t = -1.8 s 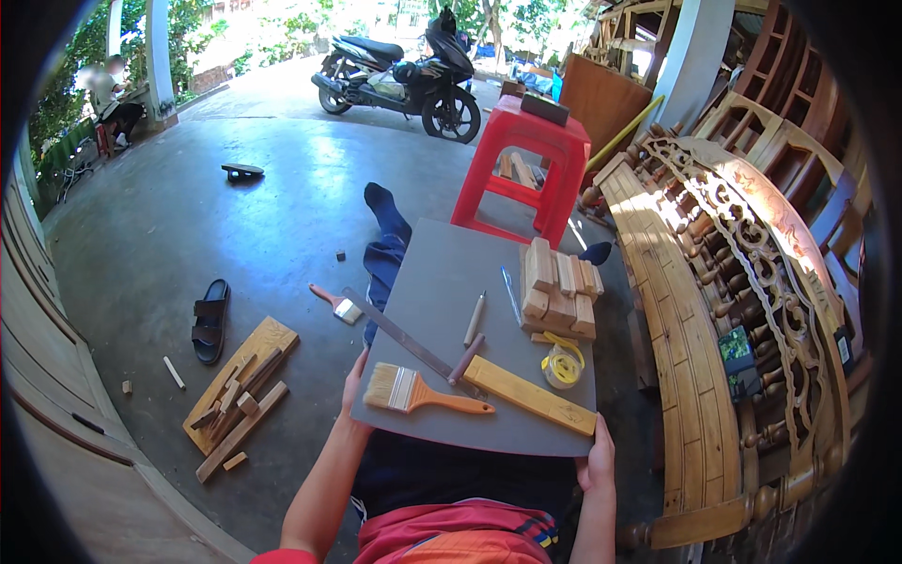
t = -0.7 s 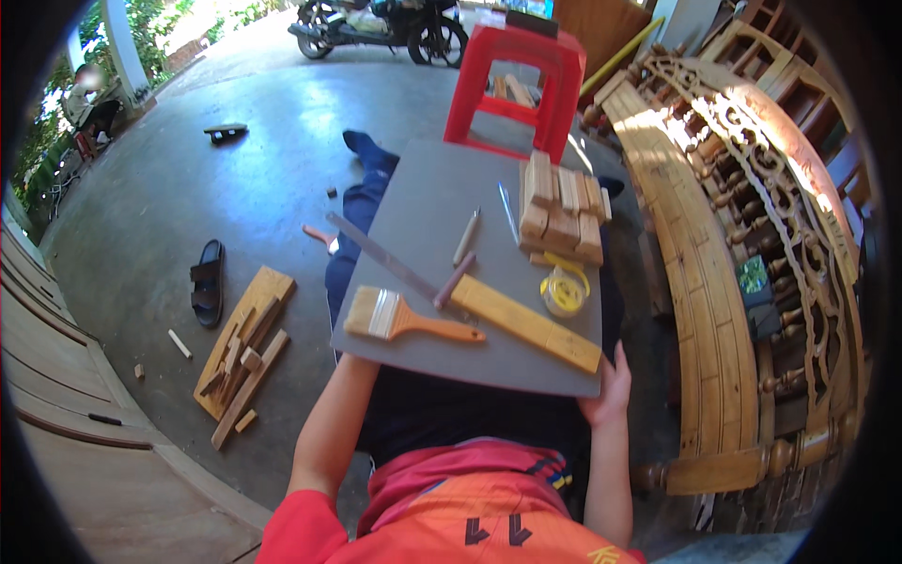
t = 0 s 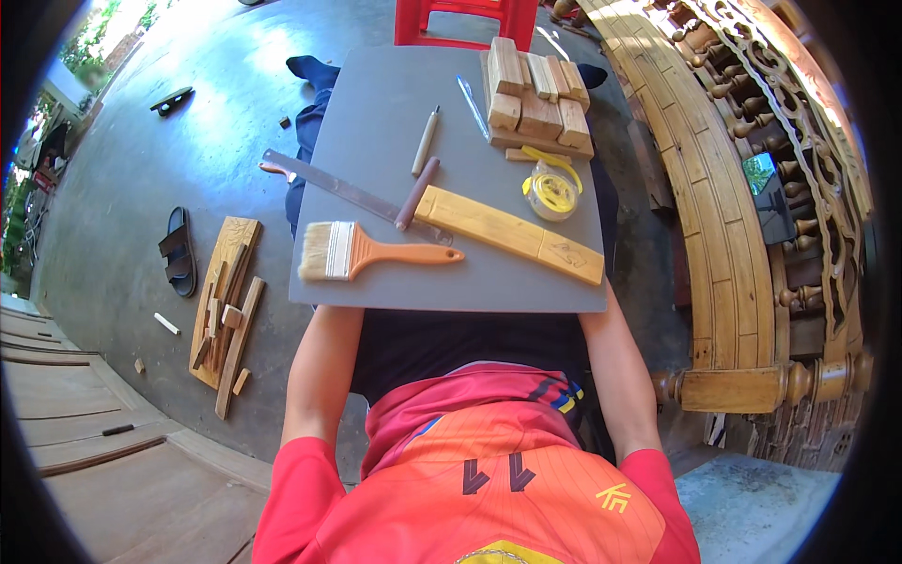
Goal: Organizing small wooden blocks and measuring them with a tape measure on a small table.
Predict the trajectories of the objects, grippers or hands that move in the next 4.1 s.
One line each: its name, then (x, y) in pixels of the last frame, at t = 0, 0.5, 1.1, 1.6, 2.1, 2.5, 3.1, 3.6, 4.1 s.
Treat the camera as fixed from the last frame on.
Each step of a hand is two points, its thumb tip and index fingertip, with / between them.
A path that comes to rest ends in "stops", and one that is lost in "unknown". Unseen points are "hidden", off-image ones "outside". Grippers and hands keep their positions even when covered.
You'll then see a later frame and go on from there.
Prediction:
small grey table: (451, 172) (451, 184) (444, 184) (449, 195) stops
left hand: (341, 209)/(378, 207) (292, 200)/(334, 196) (329, 167)/(371, 161) unknown
right hand: (587, 206)/(558, 199) (619, 225)/(579, 225) (593, 190)/(558, 191) (610, 215)/(576, 210) (620, 233)/(604, 221) unknown

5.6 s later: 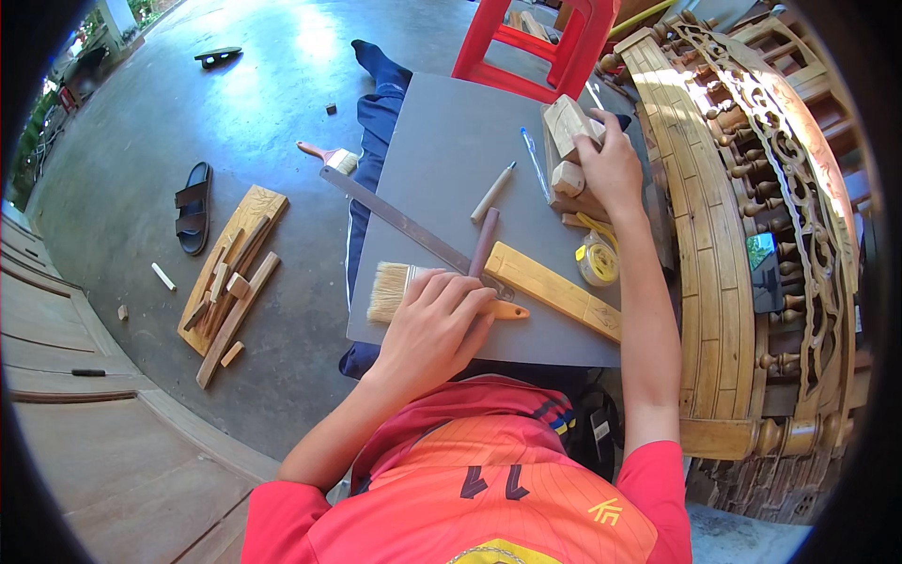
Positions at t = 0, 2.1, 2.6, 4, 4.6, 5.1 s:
brown rectangular wooden block: (569, 127) (495, 251) (495, 251) (502, 276) (507, 280) (498, 277)
long yellow wooden plank: (555, 290) (659, 306) (620, 313) stops
wide orange-handled paintbrush: (440, 298) (448, 306) (448, 305) (419, 264) (500, 225) (497, 223)
left hand: (492, 319)/(494, 293) (492, 327)/(496, 301) (492, 325)/(503, 296) (432, 275)/(445, 248) (511, 253)/(539, 234) (494, 301)/(499, 249)
right hand: (583, 135)/(600, 115) (644, 345)/(658, 314) (607, 297)/(633, 267) (522, 316)/(527, 275) (606, 298)/(628, 264) (586, 279)/(608, 240)

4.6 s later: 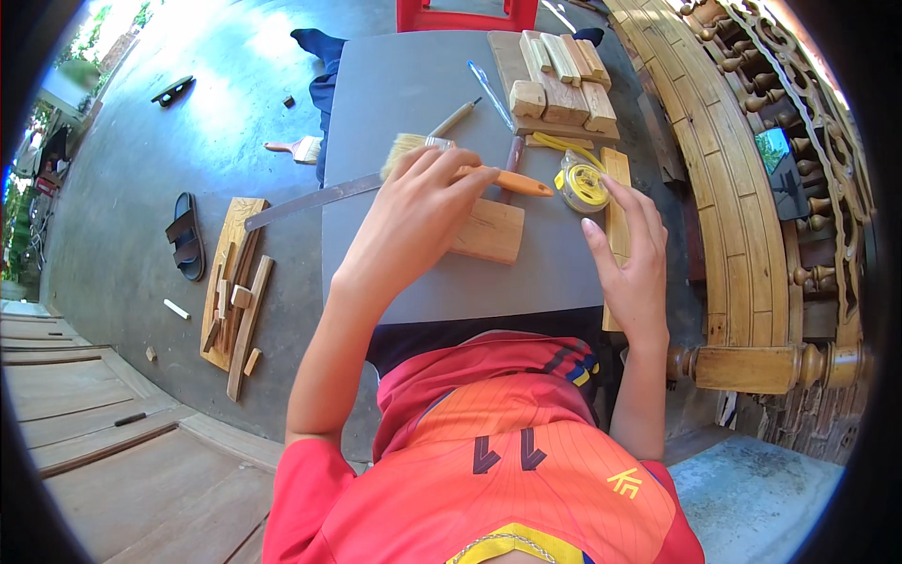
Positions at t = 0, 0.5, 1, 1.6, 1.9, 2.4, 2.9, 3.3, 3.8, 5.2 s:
yellow tape measure: (584, 186) (580, 187) (492, 275) (590, 262) (641, 265) (645, 269) (668, 268) (670, 271) (668, 263) (665, 262)
left hand: (470, 196)/(496, 168) (466, 253)/(455, 196) (436, 244)/(437, 224) (344, 206)/(352, 221) (322, 202)/(338, 219) (381, 188)/(375, 201) (415, 207)/(402, 198) (417, 210)/(406, 195) stops
right hand: (597, 224)/(615, 181) (573, 206)/(589, 158) (491, 302)/(484, 236) (585, 275)/(583, 232) (636, 272)/(634, 239) (654, 233)/(651, 251) (701, 226)/(672, 230) (712, 225)/(674, 224) (710, 207)/(671, 216) (694, 207)/(667, 216)

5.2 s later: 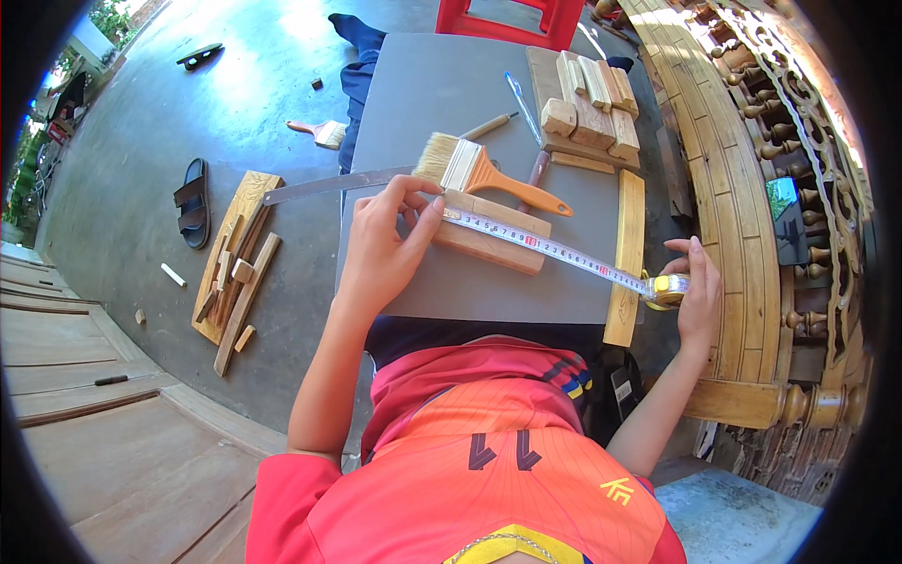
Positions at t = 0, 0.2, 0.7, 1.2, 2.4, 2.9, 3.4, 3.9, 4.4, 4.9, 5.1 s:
left hand: (442, 207)/(436, 193) (443, 207)/(437, 194) (442, 206)/(437, 194) (480, 241)/(455, 186) (485, 259)/(462, 191) unknown
right hand: (702, 240)/(675, 246) (701, 241)/(674, 247) (708, 241)/(681, 243) (707, 243)/(682, 246) (717, 241)/(695, 241) (717, 240)/(696, 241) (712, 236)/(692, 238) (706, 244)/(688, 248) stops

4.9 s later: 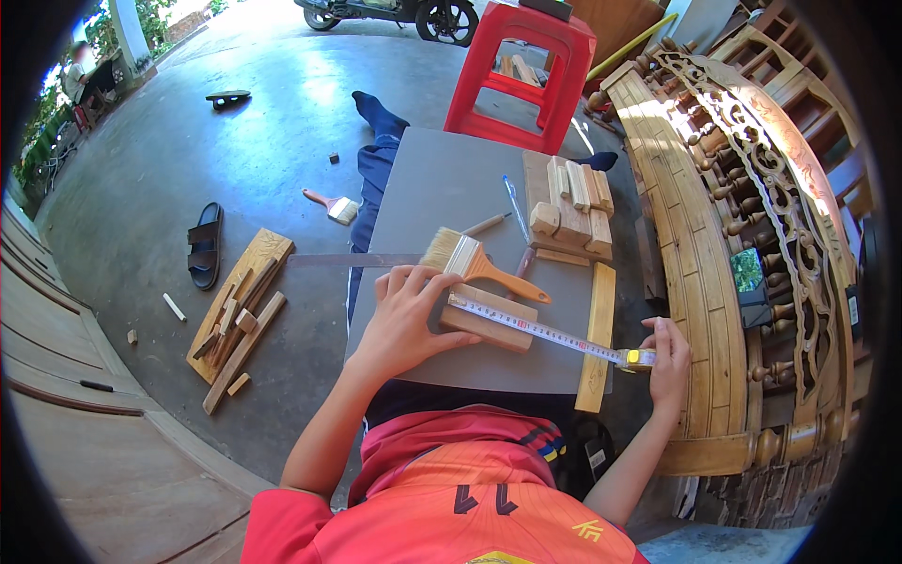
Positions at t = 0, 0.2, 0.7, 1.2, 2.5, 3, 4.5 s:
yellow tape measure: (638, 360) (639, 359) (638, 359) (639, 360) (644, 352) (639, 349) (662, 349)
right hand: (666, 320)/(650, 327) (666, 320)/(650, 327) (665, 321)/(652, 326) (667, 321)/(651, 327) (672, 311)/(650, 315) (666, 310)/(645, 316) (692, 317)/(671, 318)

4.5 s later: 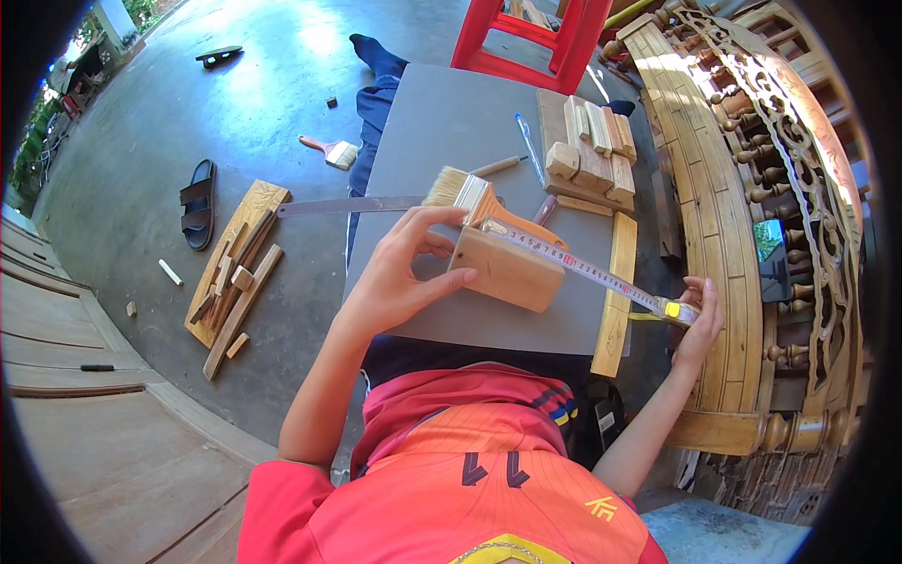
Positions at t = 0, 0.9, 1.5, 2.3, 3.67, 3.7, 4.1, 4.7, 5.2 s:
brown rectangular wooden block: (507, 268) (504, 265) (505, 265) (504, 266) (500, 279) (500, 279) (500, 279) (502, 277) (502, 117)
yellow tape measure: (681, 313) (671, 316) (664, 310) (663, 309) (665, 310) (665, 310) (641, 316) (652, 340) (589, 363)
left hand: (478, 279)/(466, 210) (450, 288)/(482, 243) (451, 291)/(481, 250) (453, 290)/(481, 252) (483, 286)/(470, 221) (481, 281)/(467, 224) (445, 227)/(434, 227) (474, 305)/(474, 236) (466, 183)/(430, 85)
right hand: (715, 282)/(692, 281) (706, 279)/(684, 276) (697, 274)/(675, 273) (696, 273)/(673, 273) (698, 278)/(675, 276) (697, 278)/(674, 276) (627, 316)/(634, 293) (651, 323)/(647, 326) (605, 340)/(582, 334)

